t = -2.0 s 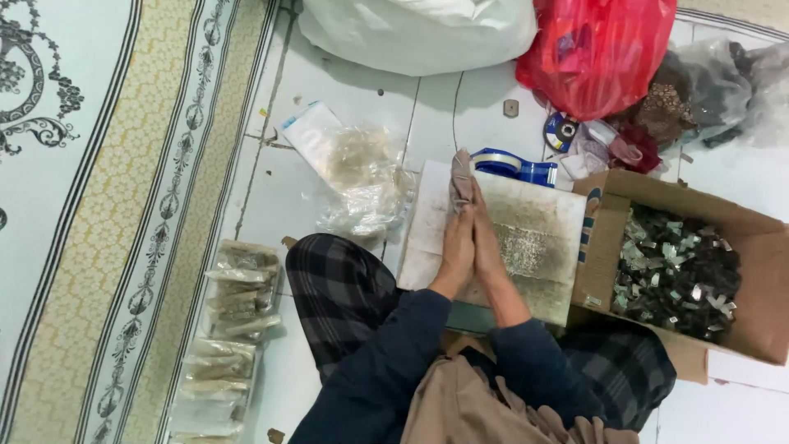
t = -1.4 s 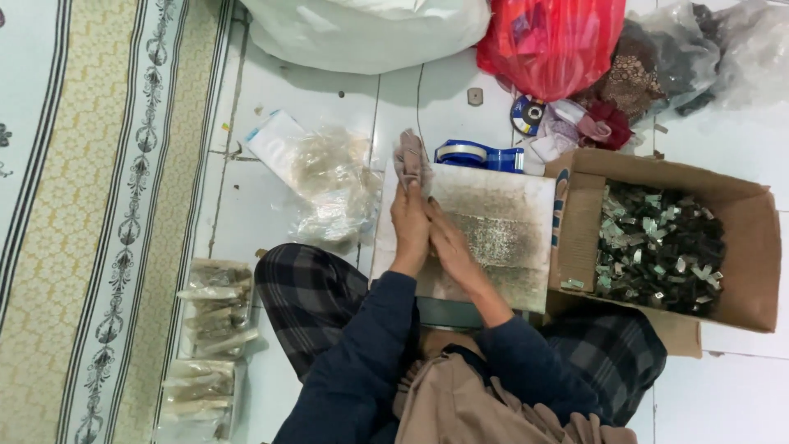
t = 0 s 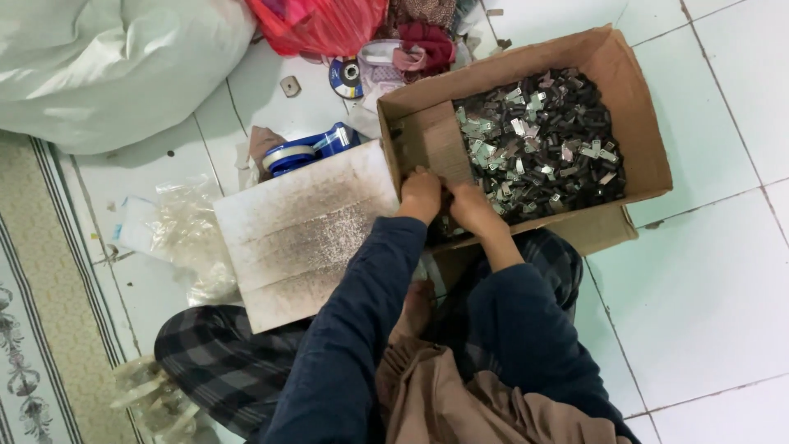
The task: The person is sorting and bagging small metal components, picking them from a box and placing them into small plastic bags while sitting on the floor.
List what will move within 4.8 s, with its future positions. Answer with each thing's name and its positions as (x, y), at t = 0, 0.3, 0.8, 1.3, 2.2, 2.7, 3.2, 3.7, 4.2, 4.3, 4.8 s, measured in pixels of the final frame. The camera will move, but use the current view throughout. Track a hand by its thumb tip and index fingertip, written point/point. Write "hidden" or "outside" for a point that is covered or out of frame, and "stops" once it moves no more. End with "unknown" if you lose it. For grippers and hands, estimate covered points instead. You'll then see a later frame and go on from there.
handful of small metal plates: hidden hidden hidden (448, 194) (439, 192) (402, 205) (342, 235) (321, 239) stops
left hand: (426, 194)/(423, 182) (425, 194)/(426, 203) (427, 195)/(428, 203) (444, 189)/(442, 180) (416, 181)/(435, 171) (369, 195)/(390, 182) (323, 215)/(329, 195) (439, 211)/(435, 189) (438, 205)/(436, 204) (436, 202)/(434, 201) (427, 198)/(425, 187)
right hand: (452, 198)/(444, 193) (450, 208)/(448, 207) (444, 216)/(446, 212) (453, 193)/(450, 181) (455, 190)/(445, 180) (414, 212)/(398, 194) (414, 201)/(394, 191) (466, 206)/(464, 206) (452, 208)/(456, 215) (450, 210)/(456, 215) (444, 206)/(449, 213)

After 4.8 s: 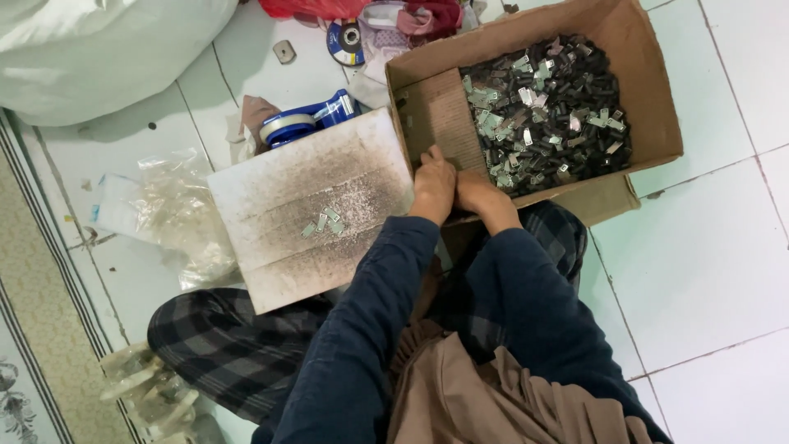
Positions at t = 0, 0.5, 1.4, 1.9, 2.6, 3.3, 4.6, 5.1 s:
handful of small metal plates: hidden hidden (452, 155) (446, 130) (442, 122) (444, 124) (338, 212) (338, 212)
left hand: (435, 176)/(431, 165) (435, 168)/(437, 156) (457, 153)/(459, 124) (441, 128)/(445, 111) (431, 122)/(434, 109) (431, 125)/(435, 111) (402, 177)/(413, 163) (442, 183)/(445, 190)
right hand: (451, 184)/(456, 192) (458, 180)/(459, 179) (462, 154)/(461, 148) (462, 155)/(457, 157) (434, 172)/(439, 159) (428, 154)/(433, 153) (454, 167)/(452, 157) (461, 182)/(455, 173)

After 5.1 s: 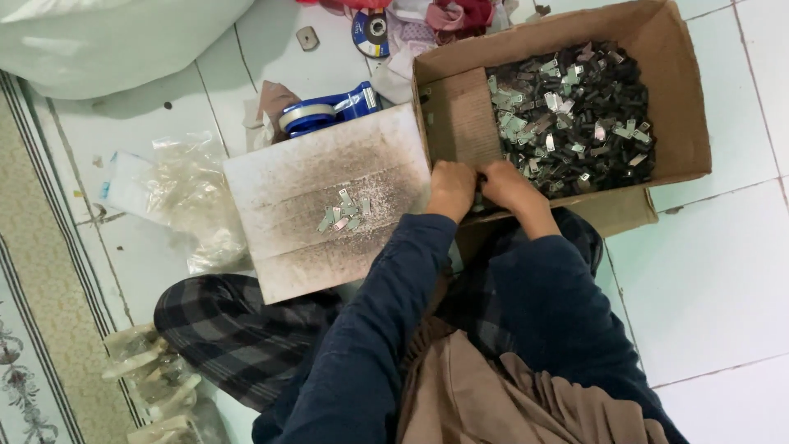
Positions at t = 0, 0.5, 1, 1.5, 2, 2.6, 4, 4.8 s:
handful of small metal plates: hidden hidden hidden hidden hidden hidden (484, 152) (347, 198)
left hand: (459, 182)/(462, 188) (454, 155)/(455, 150) (457, 147)/(456, 145) (455, 147)/(459, 142) (455, 147)/(458, 142) (465, 136)/(473, 131) (481, 136)/(477, 136) (323, 185)/(325, 181)
right hand: (481, 182)/(475, 173) (475, 198)/(475, 195) (473, 204)/(471, 199) (471, 204)/(471, 202) (459, 206)/(468, 205) (474, 183)/(469, 181) (495, 154)/(490, 130) (386, 184)/(371, 179)

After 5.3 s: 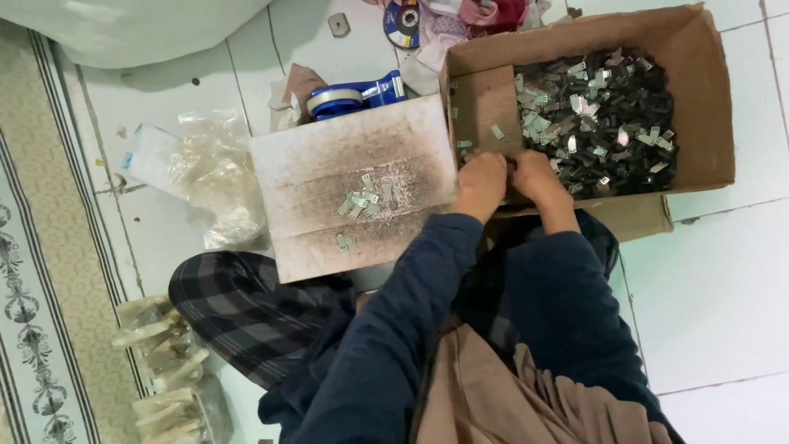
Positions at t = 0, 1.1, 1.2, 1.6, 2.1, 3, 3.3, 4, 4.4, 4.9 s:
handful of small metal plates: hidden hidden hidden hidden (505, 148) (504, 136) (505, 138) (397, 189) (363, 203) hidden
left hand: (486, 172)/(486, 178) (488, 173)/(491, 178) (487, 173)/(488, 175) (483, 181)/(482, 181) (497, 149)/(494, 147) (494, 140)/(501, 131) (497, 145)/(499, 135) (388, 197)/(392, 181) (334, 238)/(340, 217) (358, 221)/(358, 203)
right hand: (515, 168)/(505, 161) (514, 180)/(513, 186) (514, 178)/(514, 185) (510, 188)/(511, 192) (512, 142)/(511, 134) (531, 139)/(532, 113) (523, 140)/(525, 117) (413, 193)/(404, 176) (389, 200)/(386, 189) (383, 204)/(387, 197)

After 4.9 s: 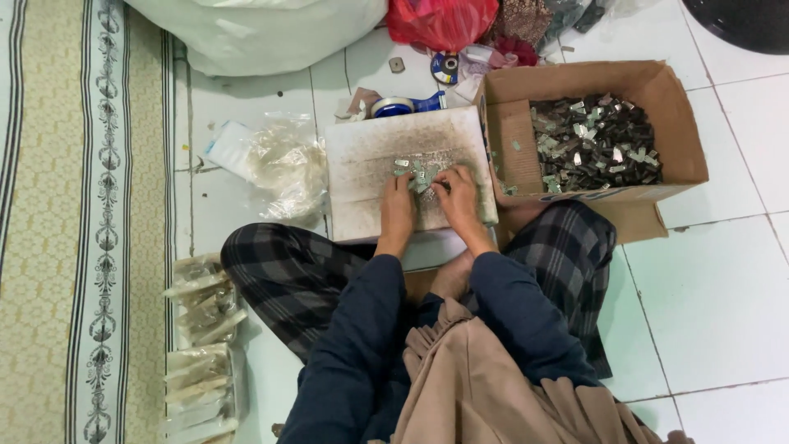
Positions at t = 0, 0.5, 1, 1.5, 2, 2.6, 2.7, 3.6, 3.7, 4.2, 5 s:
small clear plastic bag: hidden hidden hidden hidden (300, 176) (293, 157) (281, 145) (368, 191) (369, 190) (377, 185) (407, 180)
left hand: (409, 195)/(413, 177) (552, 186)/(570, 157) (416, 173)/(413, 158) (311, 158)/(313, 147) (286, 169)/(277, 169) (227, 136)/(234, 134) (230, 131)/(237, 129) (398, 208)/(390, 210) (391, 206)/(388, 207) (379, 172)/(379, 165) (405, 163)/(410, 153)
right hand: (429, 187)/(435, 180) (590, 153)/(617, 134) (433, 178)/(435, 165) (346, 159)/(343, 152) (323, 168)/(320, 165) (342, 170)/(338, 164) (354, 139)/(350, 139) (390, 206)/(400, 220) (389, 220)/(406, 224) (411, 180)/(420, 162) (431, 159)/(437, 156)

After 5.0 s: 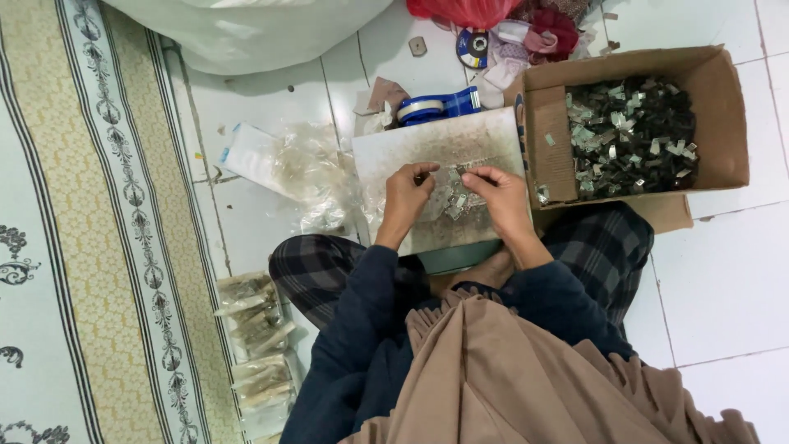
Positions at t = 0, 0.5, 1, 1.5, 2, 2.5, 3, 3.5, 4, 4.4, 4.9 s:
small clear plastic bag: (432, 197) (427, 194) (423, 209) (431, 203) (424, 198) (451, 191) (440, 190) (429, 193) (458, 192) (456, 189) (442, 182)
left hand: (429, 180)/(434, 168) (413, 176)/(419, 160) (419, 194)/(426, 180) (425, 188)/(431, 173) (406, 184)/(416, 163) (426, 179)/(432, 158) (411, 182)/(414, 155) (416, 180)/(418, 153) (443, 170)/(447, 141) (413, 182)/(431, 162) (412, 172)/(434, 150)
right hand: (459, 179)/(464, 174) (459, 177)/(457, 171) (455, 196)/(462, 191) (448, 193)/(444, 187) (449, 200)/(450, 184) (486, 179)/(489, 174) (466, 176)/(468, 164) (460, 195)/(467, 189) (462, 179)/(470, 165) (477, 150)/(469, 139) (462, 204)/(454, 180)

